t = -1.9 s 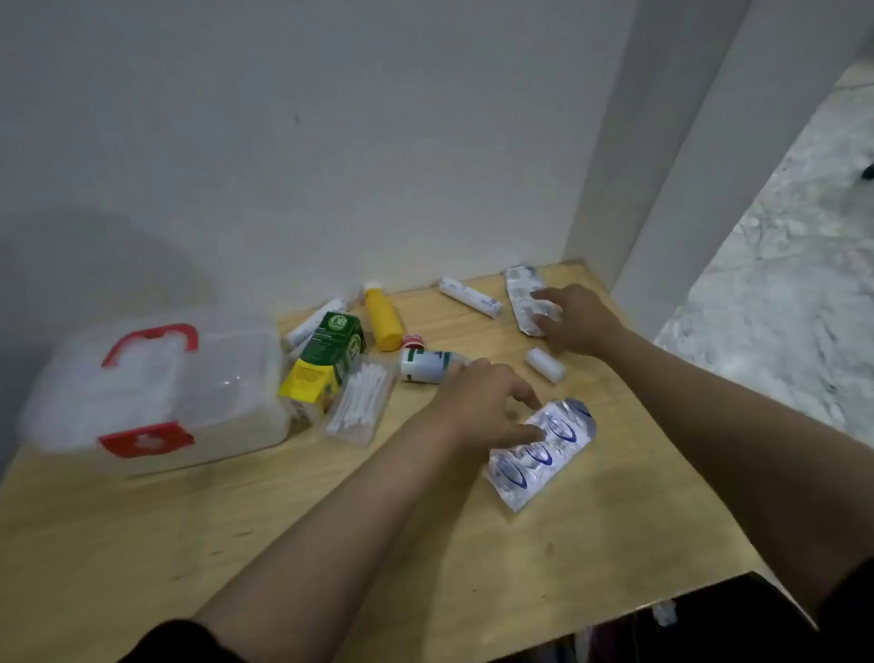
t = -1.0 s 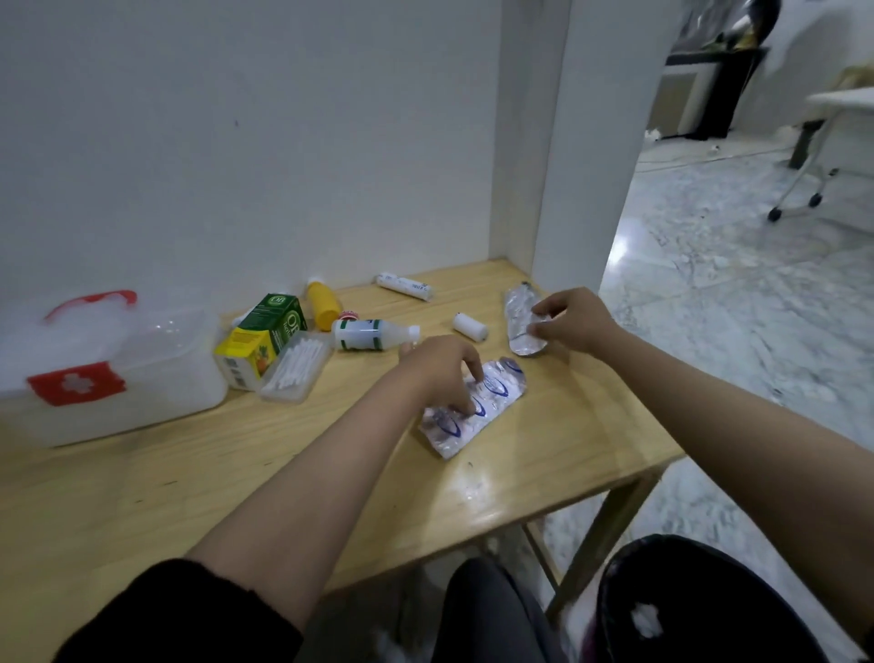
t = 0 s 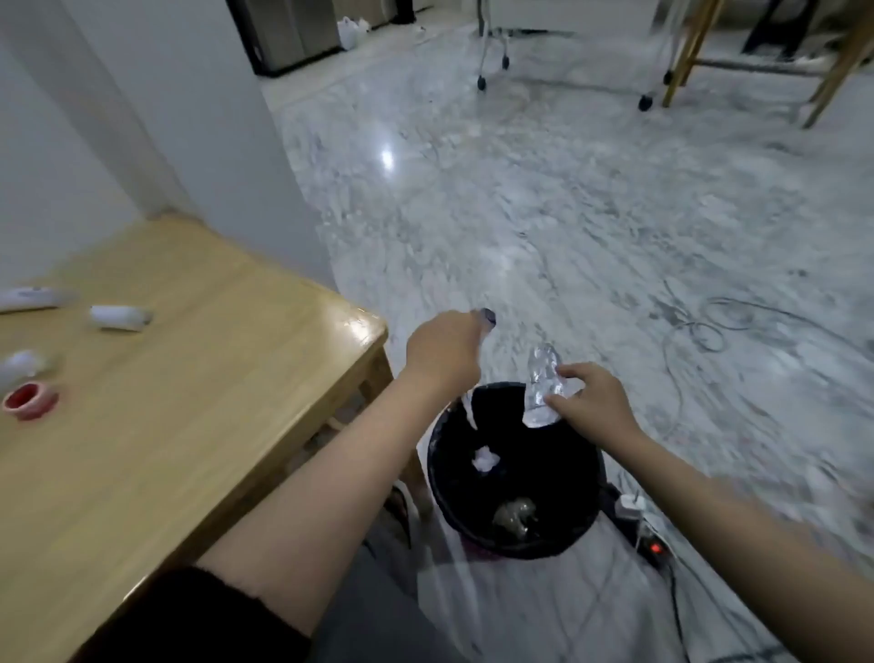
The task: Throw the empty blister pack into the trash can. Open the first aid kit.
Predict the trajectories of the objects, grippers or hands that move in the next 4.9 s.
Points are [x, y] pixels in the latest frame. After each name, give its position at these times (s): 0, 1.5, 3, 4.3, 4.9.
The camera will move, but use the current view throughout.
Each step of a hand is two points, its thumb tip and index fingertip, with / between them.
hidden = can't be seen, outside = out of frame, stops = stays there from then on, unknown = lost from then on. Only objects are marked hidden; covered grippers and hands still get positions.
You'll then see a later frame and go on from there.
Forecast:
foil blister pack with blue ovals: [471, 394] [439, 635] hidden hidden hidden
plain silver blister pack: [545, 387] [462, 661] hidden hidden hidden
left hand: [462, 356]/[477, 337] [235, 357]/[202, 295] outside outside outside
right hand: [548, 397]/[556, 372] [275, 292]/[274, 253] outside outside outside

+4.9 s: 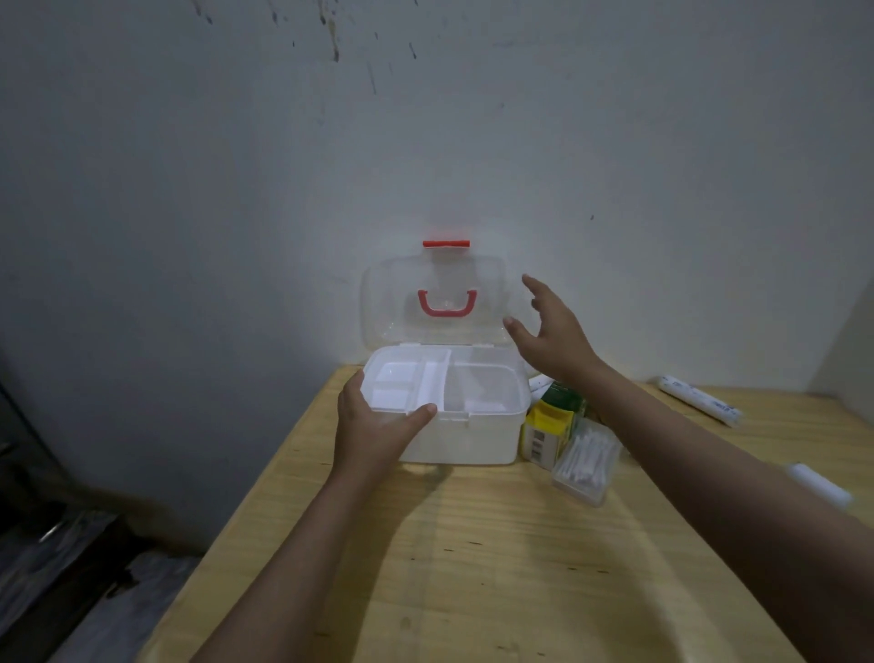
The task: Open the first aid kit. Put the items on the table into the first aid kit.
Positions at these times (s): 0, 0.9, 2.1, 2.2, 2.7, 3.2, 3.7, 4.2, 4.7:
green and yellow medicine box: [553, 424] [574, 403] [506, 367] [504, 370] [473, 390] [474, 388] [459, 395] [461, 395] [473, 402]
right hand: [506, 317]/[526, 276] [555, 419]/[563, 395] [520, 392]/[524, 364] [522, 388]/[520, 362] [482, 380]/[472, 364] [482, 390]/[484, 374] [469, 402]/[475, 392] [461, 392]/[469, 383] [634, 434]/[629, 408]

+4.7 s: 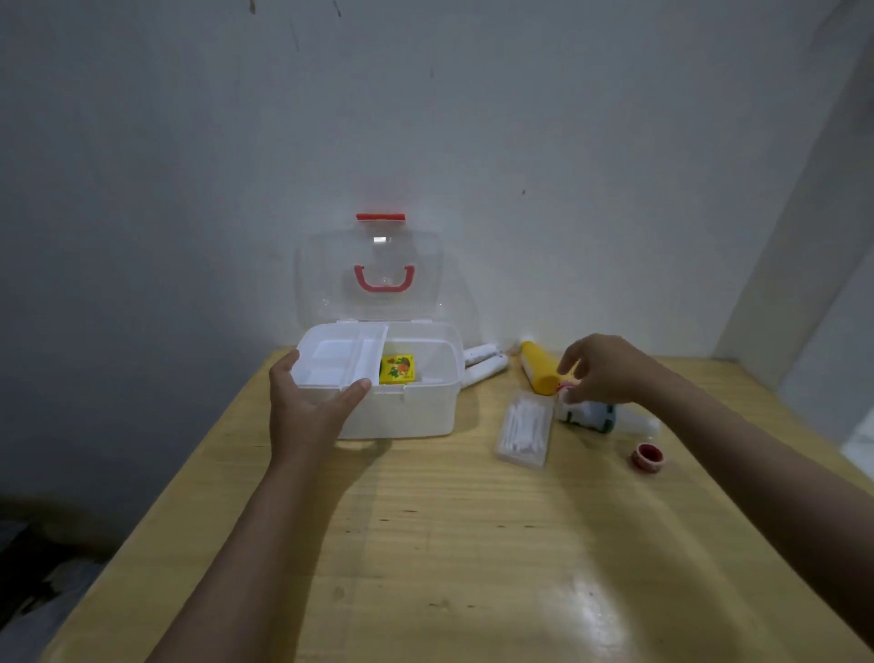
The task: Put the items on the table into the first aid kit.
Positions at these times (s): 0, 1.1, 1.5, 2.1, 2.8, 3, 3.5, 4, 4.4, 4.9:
white bottle with green label: [605, 417] [434, 353] [404, 363] [398, 367] stops
clear cotton swab box: [526, 428] [526, 428] [526, 428] [526, 428] [546, 418] [559, 408] [557, 392] [473, 311] [419, 328] [410, 345]
right hand: [561, 399]/[558, 375] [435, 358]/[438, 328] [398, 380]/[417, 364] [463, 357]/[457, 339] [518, 421]/[533, 406] [576, 384]/[565, 383] [575, 377]/[573, 366] [500, 301]/[502, 281] [435, 317]/[447, 305] [425, 338]/[430, 342]

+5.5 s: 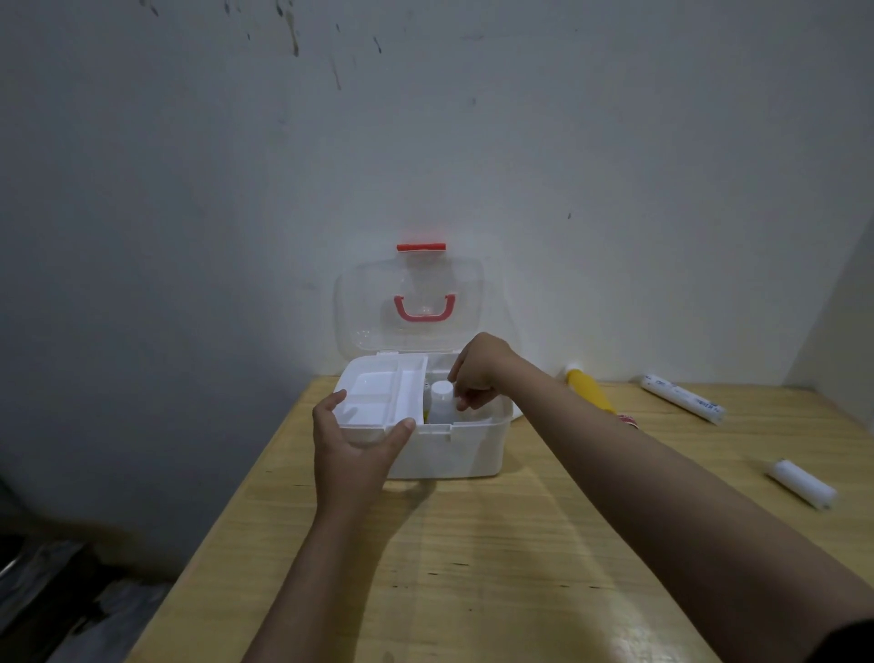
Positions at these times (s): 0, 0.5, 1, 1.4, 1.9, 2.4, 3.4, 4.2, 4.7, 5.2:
yellow bottle with white cap: [587, 390] [587, 390] [587, 390] [586, 396] [528, 344] [492, 410] [491, 400] stops
pair of wrapped white gauze rolls: [530, 398] [530, 398] [530, 398] [530, 398] [530, 398] [531, 395] [532, 390] [533, 316] [486, 356] [483, 365]
right hand: [452, 391]/[454, 392] [451, 394]/[445, 387] [571, 361]/[570, 349] [572, 389]/[573, 372] [506, 326]/[526, 280] [480, 402]/[487, 382] [537, 403]/[522, 389] [551, 328]/[529, 310] [508, 355]/[478, 346] [489, 374]/[462, 352]

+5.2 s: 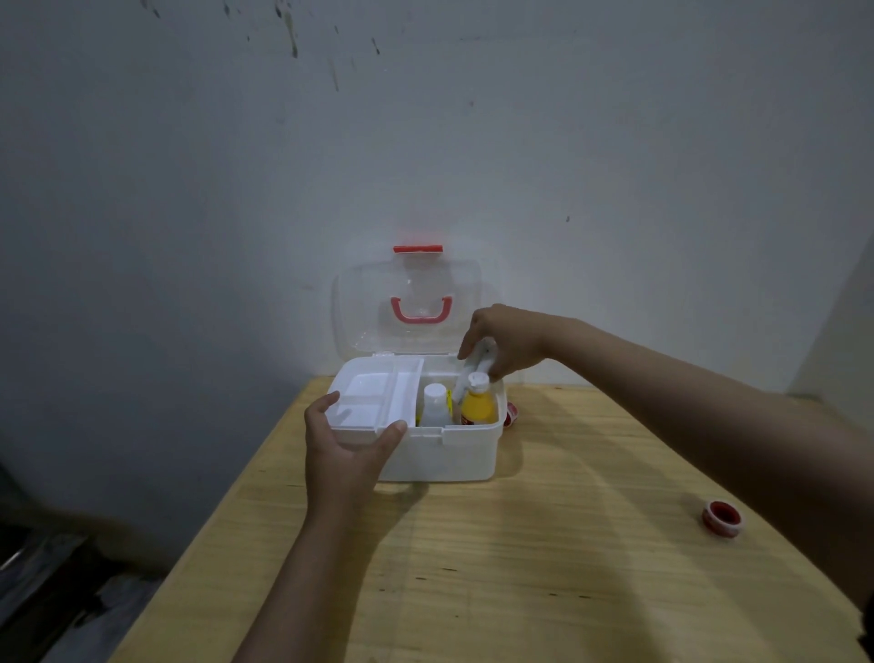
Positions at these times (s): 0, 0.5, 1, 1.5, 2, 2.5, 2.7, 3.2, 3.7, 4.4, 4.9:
translucent first aid kit with red handle: [418, 402] [418, 401] [413, 400] [394, 389] [414, 404] stops
red and white tape roll: [721, 518] [721, 518] [721, 518] [683, 473] [588, 459] [549, 435] [547, 437] stops
red and white tape roll: [511, 414] [511, 414] [511, 414] [511, 414] [511, 414] [511, 414] [527, 427] [538, 418] [552, 414] [573, 432] [565, 439]
left hand: [401, 424]/[339, 389] [400, 423]/[339, 389] [398, 422]/[335, 388] [378, 401]/[316, 376] [397, 421]/[336, 391] stops
right hand: [485, 377]/[458, 354] [484, 386]/[457, 360] [535, 367]/[519, 340] [655, 477]/[650, 435] [568, 462]/[572, 427] [533, 441]/[536, 433] [534, 443]/[532, 419] [523, 434]/[529, 413] [536, 406]/[534, 393] [565, 429]/[566, 424] [548, 437]/[545, 426]

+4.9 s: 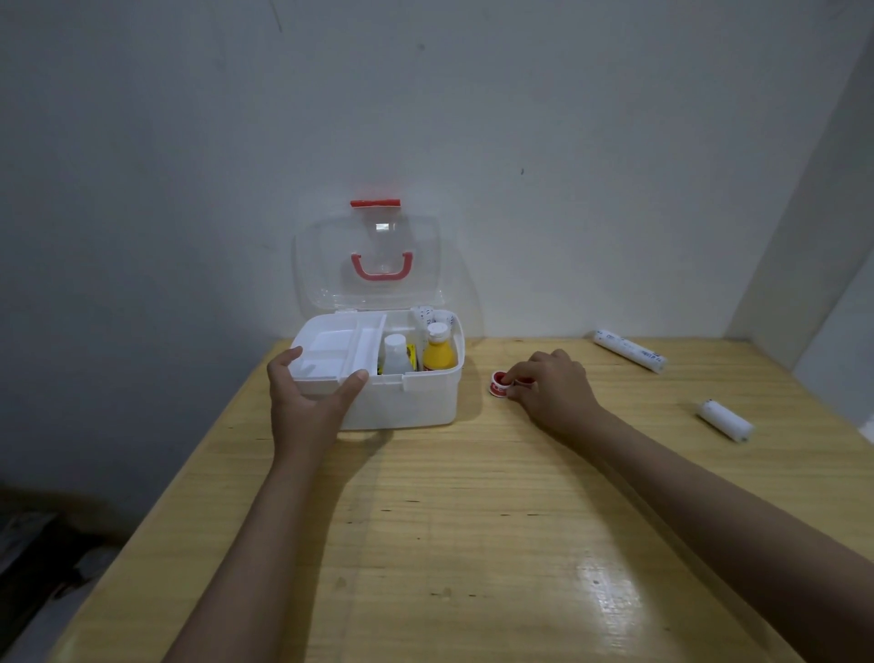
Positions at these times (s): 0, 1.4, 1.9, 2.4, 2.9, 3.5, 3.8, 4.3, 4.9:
red and white tape roll: [500, 384] [323, 325] [315, 341] stops
red and white tape roll: [520, 383] [343, 315] [336, 330] stops
short white gauze roll: [727, 420] [727, 420] [727, 420] [727, 420] [631, 386] [316, 343] [317, 362] stops
long wrapped white gauze roll: [630, 350] [630, 350] [630, 350] [630, 350] [630, 350] [630, 350] [630, 350] [630, 350] [606, 333]
right hand: [506, 384]/[503, 374] [332, 321]/[324, 316] [334, 316]/[321, 304] [594, 389]/[594, 370] [628, 382]/[626, 374] [317, 342]/[325, 332] [315, 363]/[323, 357] [538, 328]/[540, 324] [610, 343]/[602, 335]

